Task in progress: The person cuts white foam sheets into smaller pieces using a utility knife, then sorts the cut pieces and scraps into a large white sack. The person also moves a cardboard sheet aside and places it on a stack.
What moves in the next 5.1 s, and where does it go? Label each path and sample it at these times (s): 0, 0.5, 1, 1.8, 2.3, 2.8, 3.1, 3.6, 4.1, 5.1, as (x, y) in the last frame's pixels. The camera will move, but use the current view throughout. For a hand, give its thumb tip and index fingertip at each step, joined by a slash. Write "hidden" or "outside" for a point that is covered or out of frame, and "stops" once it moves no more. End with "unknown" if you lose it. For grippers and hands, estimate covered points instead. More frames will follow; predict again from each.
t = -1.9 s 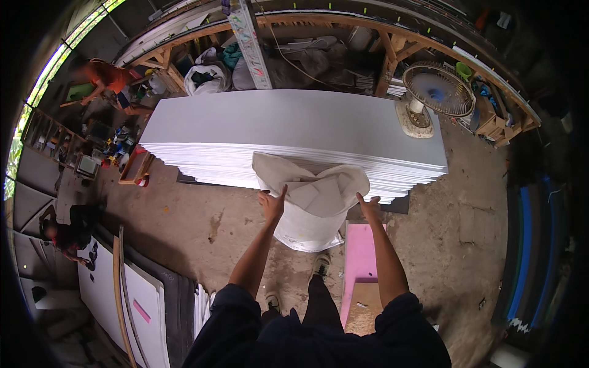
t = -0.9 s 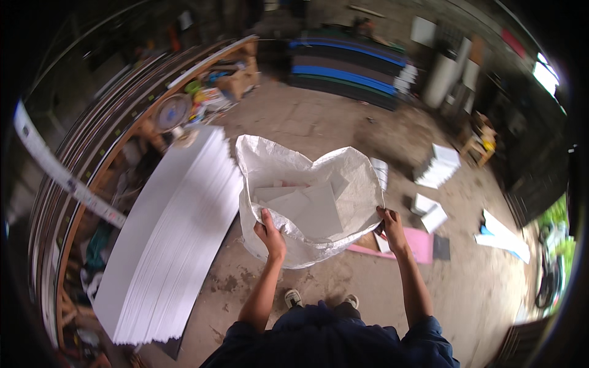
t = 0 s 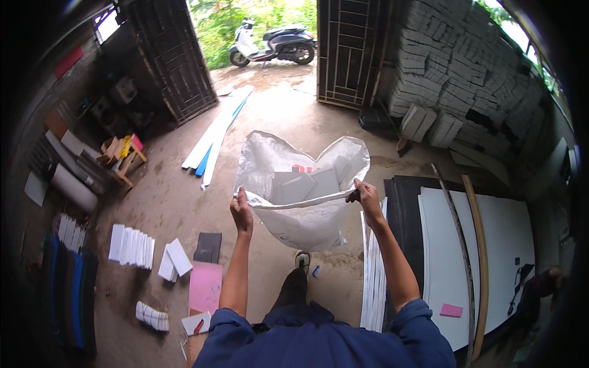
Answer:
large white woven sack: (302, 190) (384, 132) (401, 100) (412, 101) (415, 104) (416, 103) (414, 91) (411, 98) (403, 97) hidden
left hand: (241, 190)/(248, 207) (355, 103)/(353, 114) (383, 77)/(382, 85) (400, 89)/(397, 95) (400, 92)/(397, 98) (399, 87)/(399, 92) (398, 76)/(399, 82) (396, 84)/(395, 89) (349, 125)/(350, 130) (308, 252)/(307, 253)
right hand: (358, 181)/(352, 194) (429, 128)/(422, 133) (435, 99)/(431, 102) (432, 104)/(431, 107) (426, 101)/(429, 103) (437, 110)/(439, 107) (437, 97)/(437, 92) (428, 100)/(430, 97) (373, 122)/(369, 124) (264, 187)/(263, 192)

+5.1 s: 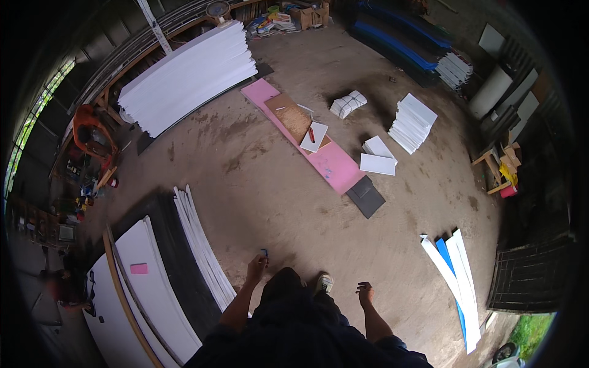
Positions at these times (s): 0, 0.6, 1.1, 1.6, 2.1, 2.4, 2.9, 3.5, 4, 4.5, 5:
rectangular white foam piece: (314, 137) (314, 137) (314, 136) (309, 119) (228, 74) (169, 86) (135, 90) (127, 82) stops
red utility knife: (311, 135) (311, 135) (311, 135) (312, 120) (256, 69) (192, 73) (149, 80) (132, 77) (129, 86) stops
left hand: (264, 259)/(266, 259) (272, 152)/(272, 155) (303, 147)/(299, 143) (300, 128)/(298, 131) (226, 90)/(228, 94) (176, 96)/(173, 101) (139, 98)/(136, 103) (126, 90)/(125, 92) (132, 92)/(128, 91) (143, 82)/(139, 79) (184, 103)/(186, 100)
right hand: (361, 287)/(357, 283) (336, 171)/(334, 169) (313, 145)/(317, 141) (312, 128)/(315, 130) (258, 78)/(258, 75) (194, 80)/(194, 78) (152, 84)/(152, 81) (137, 79)/(136, 76) (136, 90)/(134, 85) (167, 90)/(170, 88) (207, 145)/(209, 148)

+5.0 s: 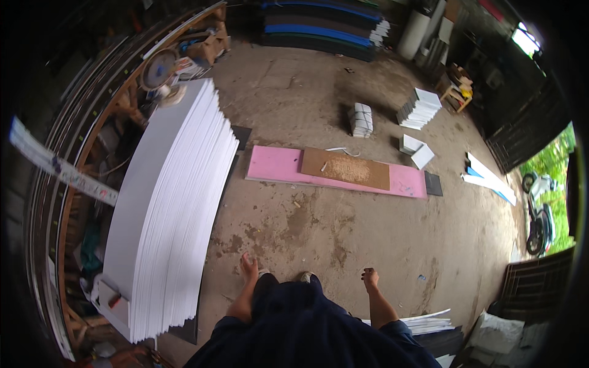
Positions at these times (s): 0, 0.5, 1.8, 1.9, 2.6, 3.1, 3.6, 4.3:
brown cardboard sheet: (345, 168) (345, 168) (361, 164) (374, 153) (487, 173) (513, 267) (529, 280) (542, 300)
left hand: (255, 256)/(247, 251) (313, 200)/(310, 194) (329, 167)/(314, 162) (341, 157)/(327, 149) (485, 159)/(484, 158) (515, 252)/(513, 254) (533, 272)/(531, 275) (543, 298)/(544, 292)
right hand: (366, 268)/(364, 268) (390, 232)/(387, 233) (402, 178)/(402, 185) (411, 168)/(410, 174) (497, 198)/(498, 203) (509, 283)/(509, 288) (517, 304)/(519, 302) (533, 312)/(534, 313)

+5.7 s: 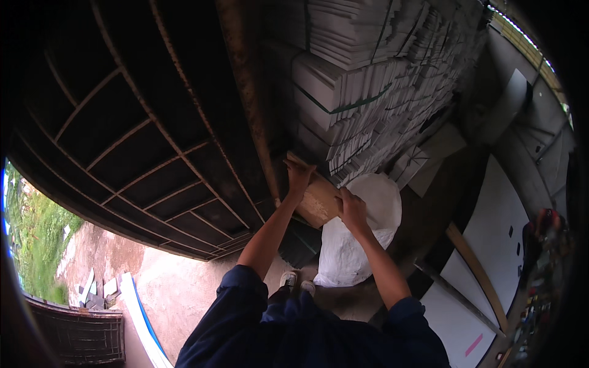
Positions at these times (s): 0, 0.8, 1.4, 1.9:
brown cardboard sheet: (315, 195) (301, 173) (304, 169) (295, 167)
left hand: (314, 165)/(290, 160) (317, 165)/(315, 163) (317, 160)/(312, 159) (308, 188)/(302, 177)
right hand: (337, 197)/(342, 192) (327, 170)/(335, 164) (323, 168)/(323, 160) (321, 202)/(321, 200)

